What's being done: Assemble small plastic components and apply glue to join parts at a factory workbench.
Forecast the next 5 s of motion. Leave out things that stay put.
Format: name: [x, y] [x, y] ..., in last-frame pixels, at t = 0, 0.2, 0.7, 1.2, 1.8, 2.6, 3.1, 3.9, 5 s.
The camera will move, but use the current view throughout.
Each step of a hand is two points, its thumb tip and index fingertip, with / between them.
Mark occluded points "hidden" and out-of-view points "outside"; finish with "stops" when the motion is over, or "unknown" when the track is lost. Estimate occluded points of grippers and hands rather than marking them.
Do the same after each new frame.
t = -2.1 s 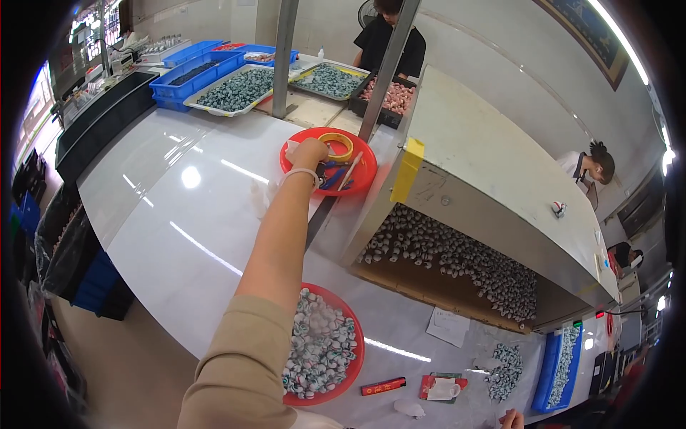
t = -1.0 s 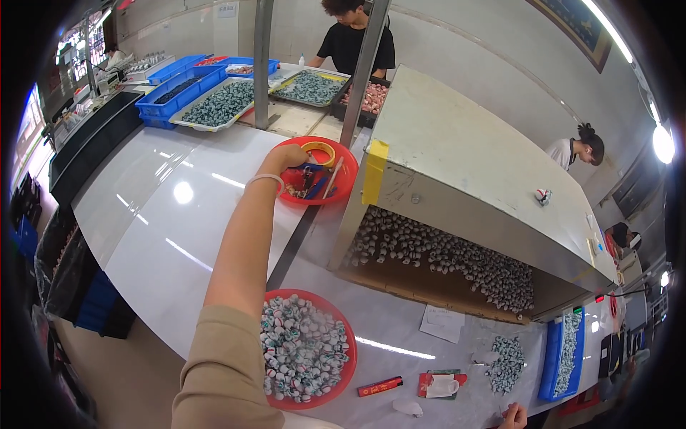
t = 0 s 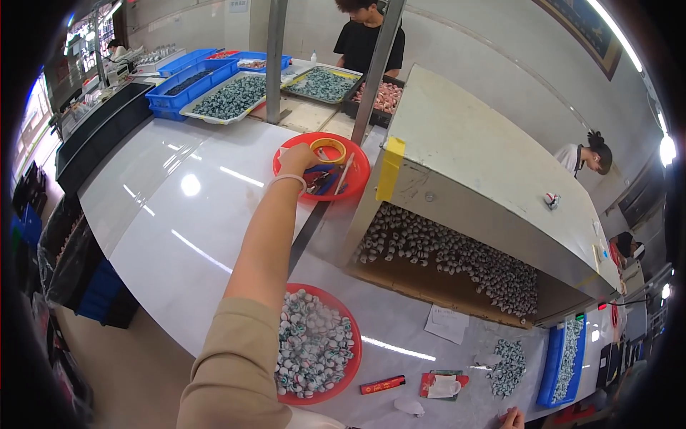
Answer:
small white squeeze glue bottle: [408, 405] [408, 405] [408, 405] [408, 405] [408, 405] [408, 405] [408, 405] [416, 404] [433, 419]
grey needle dispensing tip: hidden hidden hidden hidden hidden outside [433, 410] [426, 409] [455, 416]
left hand: [326, 166]/[307, 157] [319, 162]/[307, 155] [312, 159]/[304, 156] [304, 125]/[300, 130] [314, 360]/[307, 355] outside [394, 425]/[395, 414] [404, 412]/[411, 396] [417, 422]/[425, 411]
right hand: [514, 409]/[509, 411] [515, 410]/[509, 412] [512, 410]/[508, 410] [515, 408]/[507, 412] [519, 420]/[511, 422] outside [438, 414]/[450, 407] [432, 413]/[443, 408] [455, 419]/[468, 411]

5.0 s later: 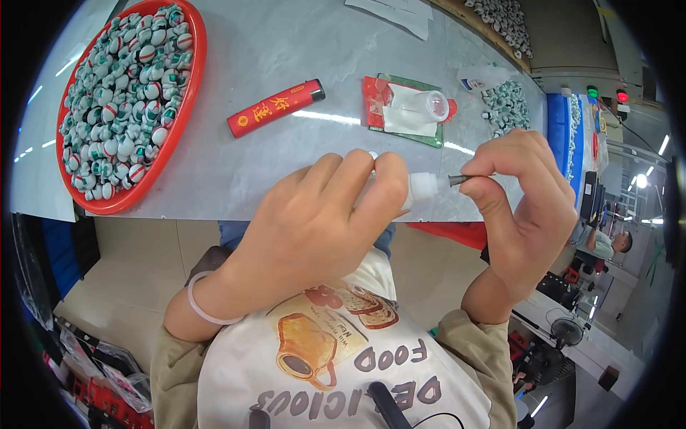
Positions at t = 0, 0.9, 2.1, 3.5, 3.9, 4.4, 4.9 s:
small white squeeze glue bottle: [409, 188] [428, 233] [419, 229] [474, 194] [477, 193] [486, 194] [478, 191]
grey needle dispensing tip: [459, 179] [485, 218] [466, 211] [479, 173] [457, 181] [434, 203] [418, 196]
small white figurine with red stripe: [376, 170] [376, 170] [376, 170] hidden [370, 169] [382, 198] [379, 192]
left hand: [378, 198]/[386, 167] [401, 246]/[408, 205] [399, 226]/[403, 201] [346, 175]/[356, 159] [360, 193]/[358, 172] [388, 228]/[382, 178] [387, 222]/[378, 168]
right hand: [460, 187]/[486, 166] [480, 229]/[495, 203] [454, 278]/[455, 198] [482, 214]/[467, 169] [480, 215]/[480, 172] [504, 243]/[495, 182] [495, 230]/[486, 177]

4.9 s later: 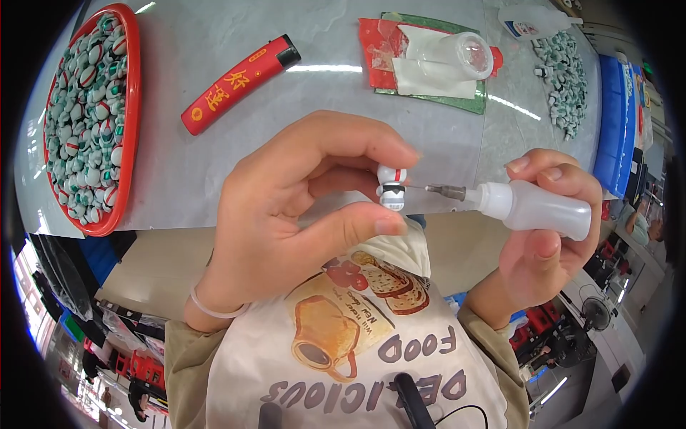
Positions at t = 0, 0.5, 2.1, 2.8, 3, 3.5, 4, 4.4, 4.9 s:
small white squeeze glue bottle: [539, 209] [537, 233] [558, 187] [518, 157] stops
grey needle dispensing tip: [450, 192] [449, 199] [526, 178] [568, 185] stops
small white figurine with red stripe: [392, 188] [395, 188] [390, 224] [387, 215] [387, 207] [388, 199] [400, 197] [408, 195] [408, 207]
left hand: [401, 232]/[390, 152] [401, 231]/[392, 155] [398, 246]/[407, 194] [405, 269]/[394, 186] [407, 265]/[395, 181] [408, 241]/[383, 173] [390, 217]/[370, 174] [382, 204]/[388, 162] [380, 219]/[400, 191]
right hand: [550, 266]/[546, 169] [507, 300]/[544, 200] [585, 206]/[554, 161] [507, 172]/[552, 131] [534, 198]/[593, 176] [391, 214]/[405, 208] [392, 205]/[427, 185] [398, 208]/[434, 181] [404, 213]/[439, 187]

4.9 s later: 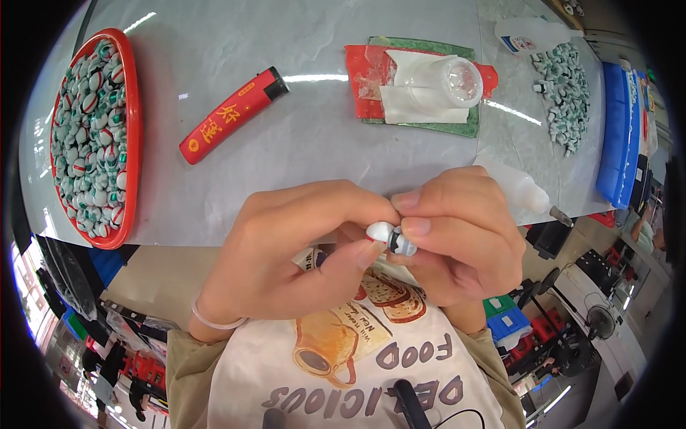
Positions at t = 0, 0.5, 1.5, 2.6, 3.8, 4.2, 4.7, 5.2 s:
small white figurine with red stripe: [390, 238] [390, 251] [378, 247] [384, 248] [385, 248] [377, 247] [377, 250] [372, 252]
left hand: [366, 246]/[386, 221] [367, 253]/[389, 227] [356, 261]/[380, 228] [389, 266]/[377, 228] [375, 269]/[380, 226] [368, 271]/[378, 229] [368, 273]/[376, 234] [368, 268]/[376, 238]
right hand: [389, 242]/[420, 220] [383, 258]/[419, 231] [383, 250]/[406, 230] [396, 241]/[413, 235] [392, 236]/[412, 239] [384, 239]/[406, 244] [385, 238]/[405, 248] [381, 238]/[401, 248]

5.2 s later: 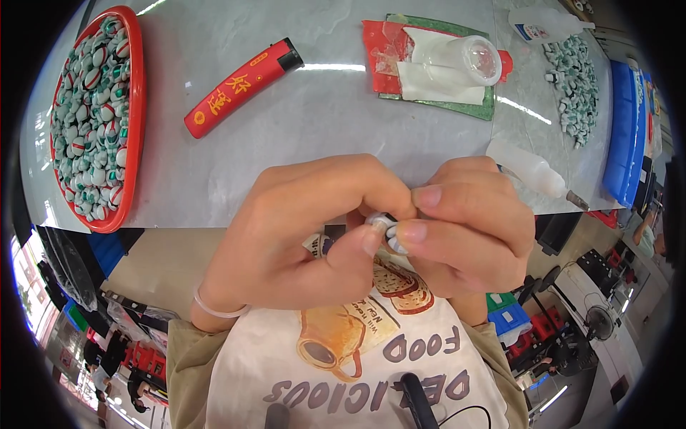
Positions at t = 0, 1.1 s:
small white figurine with red stripe: [387, 232] [419, 218]
left hand: [385, 247]/[391, 218] [343, 189]/[351, 217]
right hand: [396, 218]/[420, 226] [415, 211]/[443, 215]

